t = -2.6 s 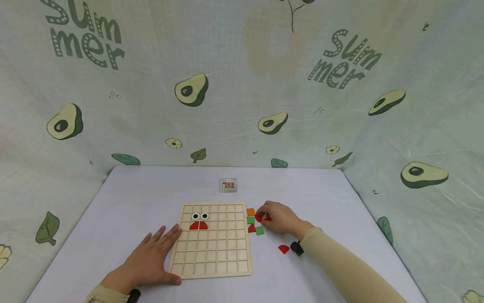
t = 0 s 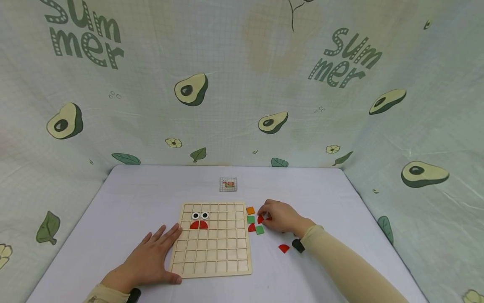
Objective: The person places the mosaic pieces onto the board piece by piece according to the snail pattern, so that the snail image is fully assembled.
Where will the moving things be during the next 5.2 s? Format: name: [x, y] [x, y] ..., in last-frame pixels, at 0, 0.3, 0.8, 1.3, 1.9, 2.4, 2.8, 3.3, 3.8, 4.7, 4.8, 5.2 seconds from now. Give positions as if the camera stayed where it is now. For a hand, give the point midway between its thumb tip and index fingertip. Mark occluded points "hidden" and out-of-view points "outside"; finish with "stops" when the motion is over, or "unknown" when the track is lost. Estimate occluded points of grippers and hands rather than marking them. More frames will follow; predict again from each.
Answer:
red quarter-circle tile: [260, 220] [261, 220] [261, 220] [261, 219] [257, 214] [229, 216] [216, 223] stops
right hand: [262, 222] [262, 223] [263, 223] [263, 222] [258, 217] [229, 220] [217, 226] [214, 228] [213, 229] [252, 211] stops

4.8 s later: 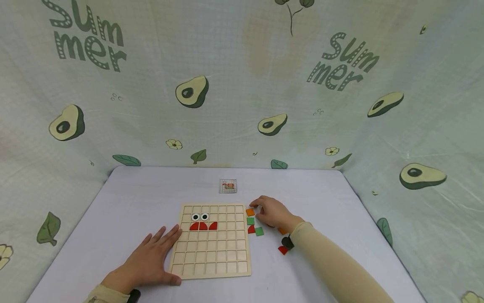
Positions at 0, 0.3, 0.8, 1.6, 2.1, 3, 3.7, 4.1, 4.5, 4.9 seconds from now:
orange square tile: [250, 212] [250, 212] [250, 212] [251, 213] [253, 213] [257, 212] [243, 215] [227, 221] [222, 226] [222, 226]
right hand: [254, 213] [253, 215] [253, 216] [254, 215] [254, 216] [258, 216] [244, 218] [227, 225] [224, 228] [223, 228]

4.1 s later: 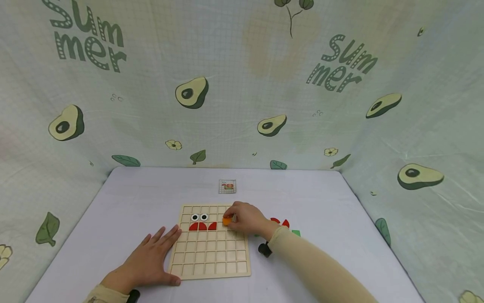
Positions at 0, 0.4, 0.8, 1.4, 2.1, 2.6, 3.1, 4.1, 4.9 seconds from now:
right hand: [226, 225] [223, 229] [222, 228] [227, 224] [271, 218] [275, 223] stops

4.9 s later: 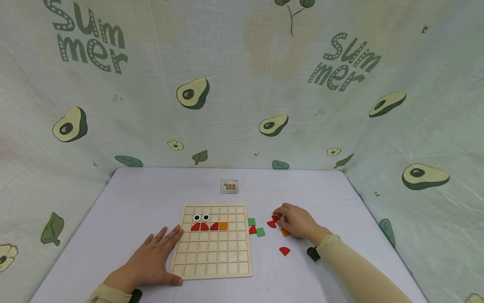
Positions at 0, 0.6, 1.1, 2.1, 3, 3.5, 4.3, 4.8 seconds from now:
red quarter-circle tile: [275, 219] [275, 217] [277, 217] [273, 218] [253, 215] [235, 223] [232, 225] [232, 226]
right hand: [277, 223] [277, 224] [278, 223] [273, 223] [252, 221] [232, 228] [232, 228] [242, 222]

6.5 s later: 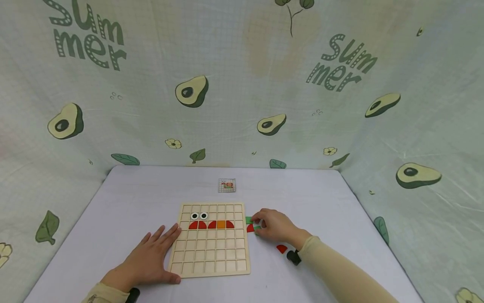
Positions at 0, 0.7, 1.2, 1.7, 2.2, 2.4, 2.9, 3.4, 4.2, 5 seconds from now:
green square tile: [257, 227] [258, 230] [259, 230] [259, 228] [251, 223] [240, 221] [214, 229] [205, 233] stops
right hand: [254, 230] [259, 234] [261, 234] [261, 231] [252, 226] [242, 225] [214, 233] [204, 238] [201, 238] [239, 229]

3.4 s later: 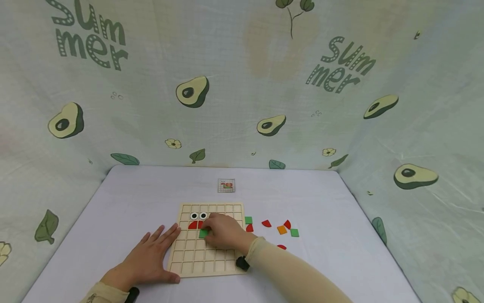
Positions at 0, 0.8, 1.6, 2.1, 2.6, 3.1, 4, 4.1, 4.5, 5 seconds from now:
right hand: [204, 237] [201, 238] [239, 229] [254, 230] stops

